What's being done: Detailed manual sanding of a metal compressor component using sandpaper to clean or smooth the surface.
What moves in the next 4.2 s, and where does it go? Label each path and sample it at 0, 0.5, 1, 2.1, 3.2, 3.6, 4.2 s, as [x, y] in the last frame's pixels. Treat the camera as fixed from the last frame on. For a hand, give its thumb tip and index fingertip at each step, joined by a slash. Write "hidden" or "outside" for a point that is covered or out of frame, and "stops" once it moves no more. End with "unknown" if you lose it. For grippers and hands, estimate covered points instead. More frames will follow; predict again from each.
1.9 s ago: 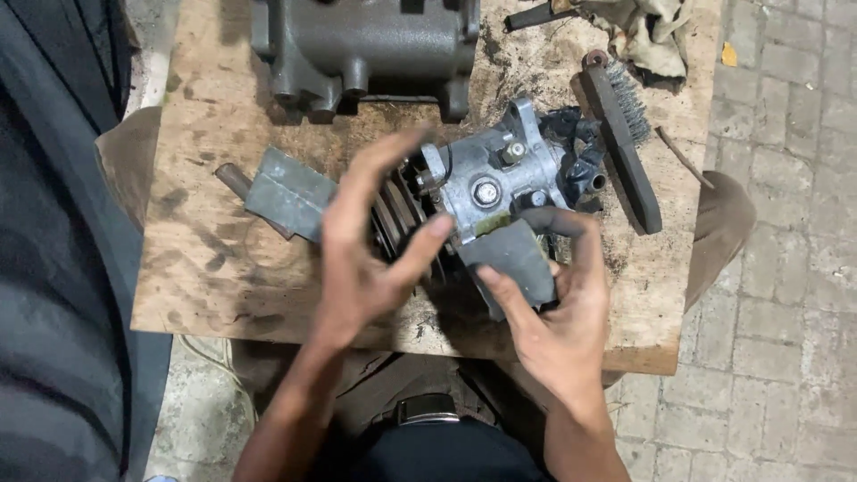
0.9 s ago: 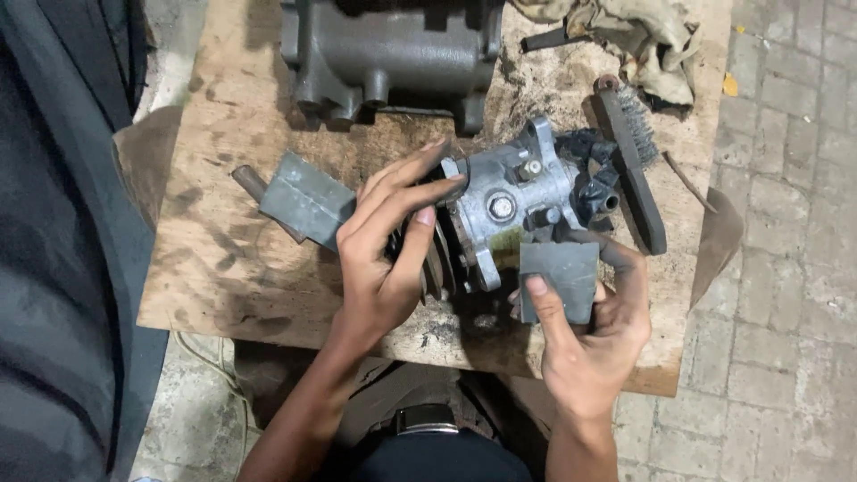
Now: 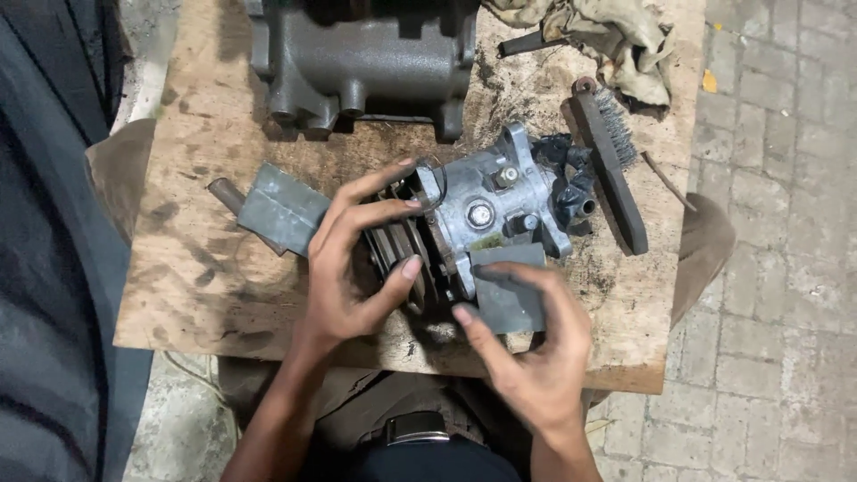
folded grey sandpaper: [510, 287] [513, 285] [533, 304] [497, 281] [504, 286] [502, 288] [495, 269]
right hand: [465, 314]/[494, 273] [471, 308]/[485, 283] [500, 331]/[525, 299] [456, 306]/[472, 265] [462, 304]/[468, 276] [436, 323]/[462, 275] [438, 308]/[456, 250]

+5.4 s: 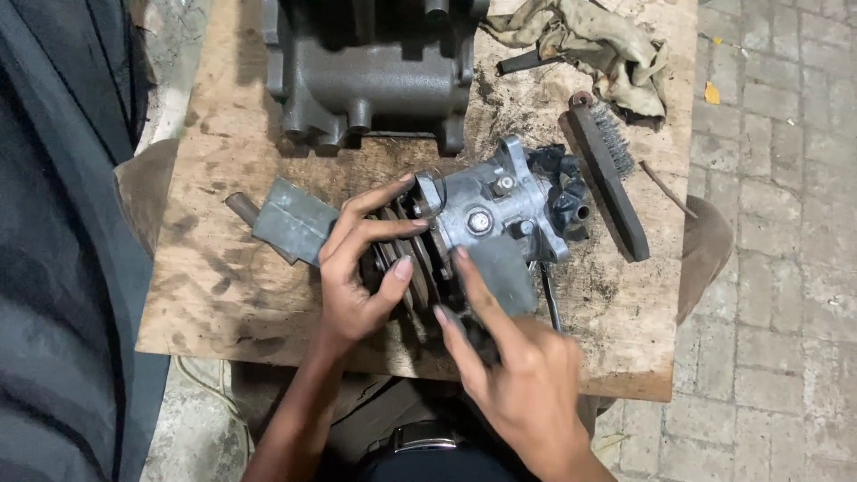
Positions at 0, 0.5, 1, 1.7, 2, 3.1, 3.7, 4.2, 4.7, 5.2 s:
folded grey sandpaper: [497, 277] [495, 275] [498, 282] [496, 279] [503, 290] [498, 292] [497, 293] [496, 287] [497, 291] [502, 307]
right hand: [439, 320]/[461, 259] [439, 322]/[460, 260] [446, 334]/[467, 275] [440, 325]/[465, 263] [448, 336]/[474, 274] [467, 338]/[474, 271] [457, 332]/[469, 280] [456, 322]/[472, 262] [459, 337]/[479, 277] [465, 349]/[473, 294]

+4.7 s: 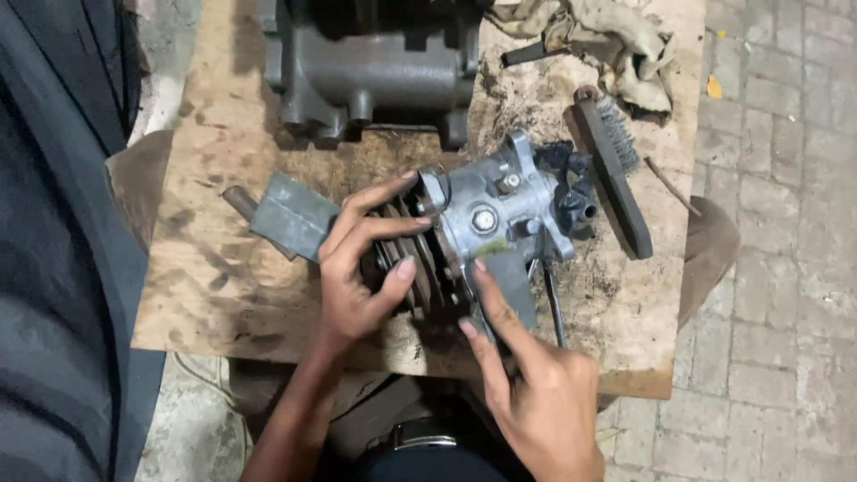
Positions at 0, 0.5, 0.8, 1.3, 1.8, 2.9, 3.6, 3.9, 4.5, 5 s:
folded grey sandpaper: [501, 291] [506, 307] [499, 281] [500, 287] [508, 293] [661, 221] [690, 165] [720, 208] [566, 265] [554, 272]
right hand: [461, 337]/[483, 276] [467, 348]/[477, 294] [458, 322]/[468, 269] [454, 329]/[473, 273] [468, 331]/[479, 282] [598, 239]/[657, 204] [635, 174]/[665, 150] [689, 231]/[688, 207] [599, 270]/[590, 242] [581, 257]/[559, 237]

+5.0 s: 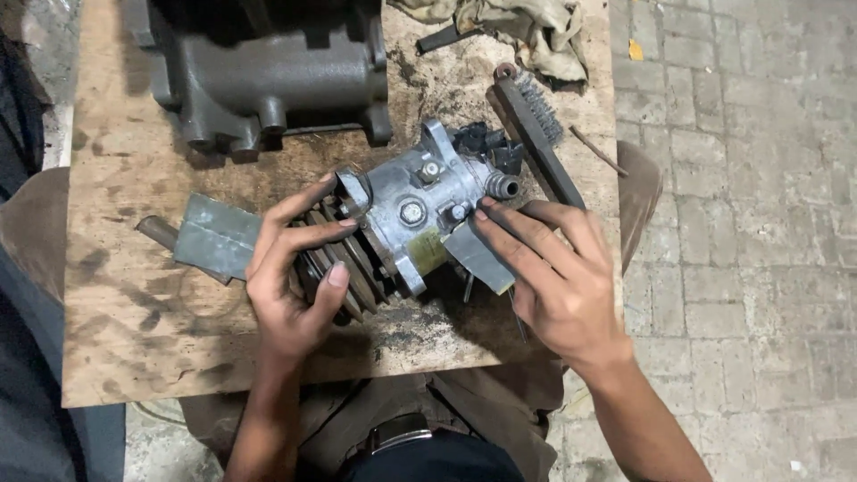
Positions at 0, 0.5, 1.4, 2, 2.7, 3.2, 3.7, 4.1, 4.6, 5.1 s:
right hand: [506, 236]/[481, 220] [534, 249]/[486, 232] [530, 230]/[486, 213] [531, 229]/[482, 218] [536, 234]/[487, 221] [540, 246]/[501, 229] [528, 247]/[490, 229] [519, 253]/[489, 231] [526, 246]/[489, 226] [502, 274]/[491, 225]

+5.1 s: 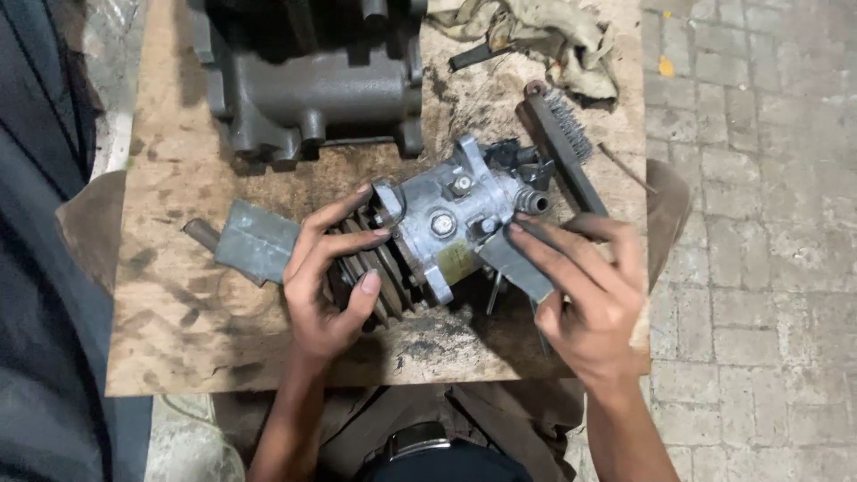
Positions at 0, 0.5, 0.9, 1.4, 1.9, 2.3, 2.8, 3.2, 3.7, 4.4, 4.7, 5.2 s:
folded grey sandpaper: [516, 264] [536, 313] [475, 288] [472, 278] [474, 283] [475, 301] [472, 295] [491, 272] [494, 305] [546, 253] [546, 254] [542, 260]
right hand: [530, 287]/[519, 239] [530, 313]/[528, 294] [455, 308]/[470, 285] [452, 298]/[466, 275] [452, 296]/[467, 286] [450, 314]/[460, 301] [446, 303]/[463, 297] [475, 278]/[487, 277] [472, 315]/[489, 298] [537, 245]/[548, 242] [533, 246]/[548, 240] [524, 246]/[533, 259]

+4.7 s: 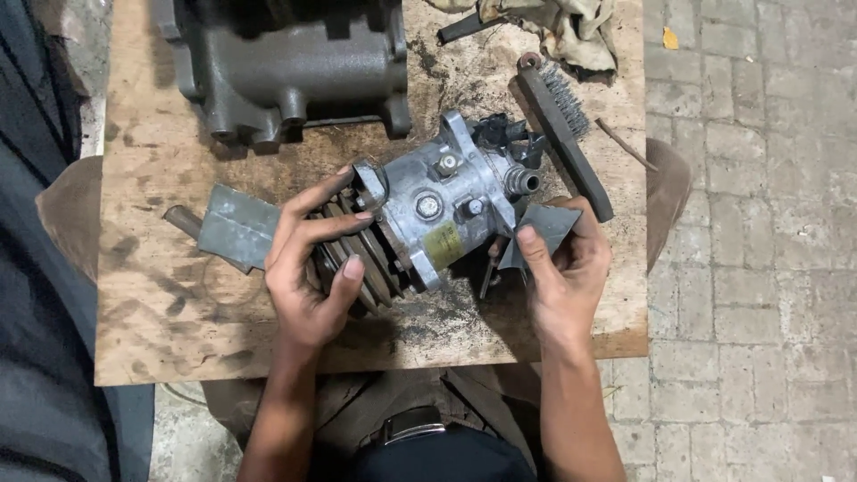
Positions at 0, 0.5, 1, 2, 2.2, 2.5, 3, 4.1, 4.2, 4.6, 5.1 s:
folded grey sandpaper: [540, 236] [535, 242] [534, 243] [545, 231] [535, 244] [543, 233] [538, 242] [544, 233] [535, 243] [554, 253] [533, 242]
right hand: [525, 228]/[541, 221] [515, 228]/[526, 241] [522, 228]/[524, 239] [539, 216]/[537, 229] [525, 231]/[524, 241] [539, 221]/[540, 232] [523, 228]/[527, 236] [532, 222]/[531, 219] [526, 226]/[527, 224] [540, 237]/[545, 249] [516, 233]/[520, 236]

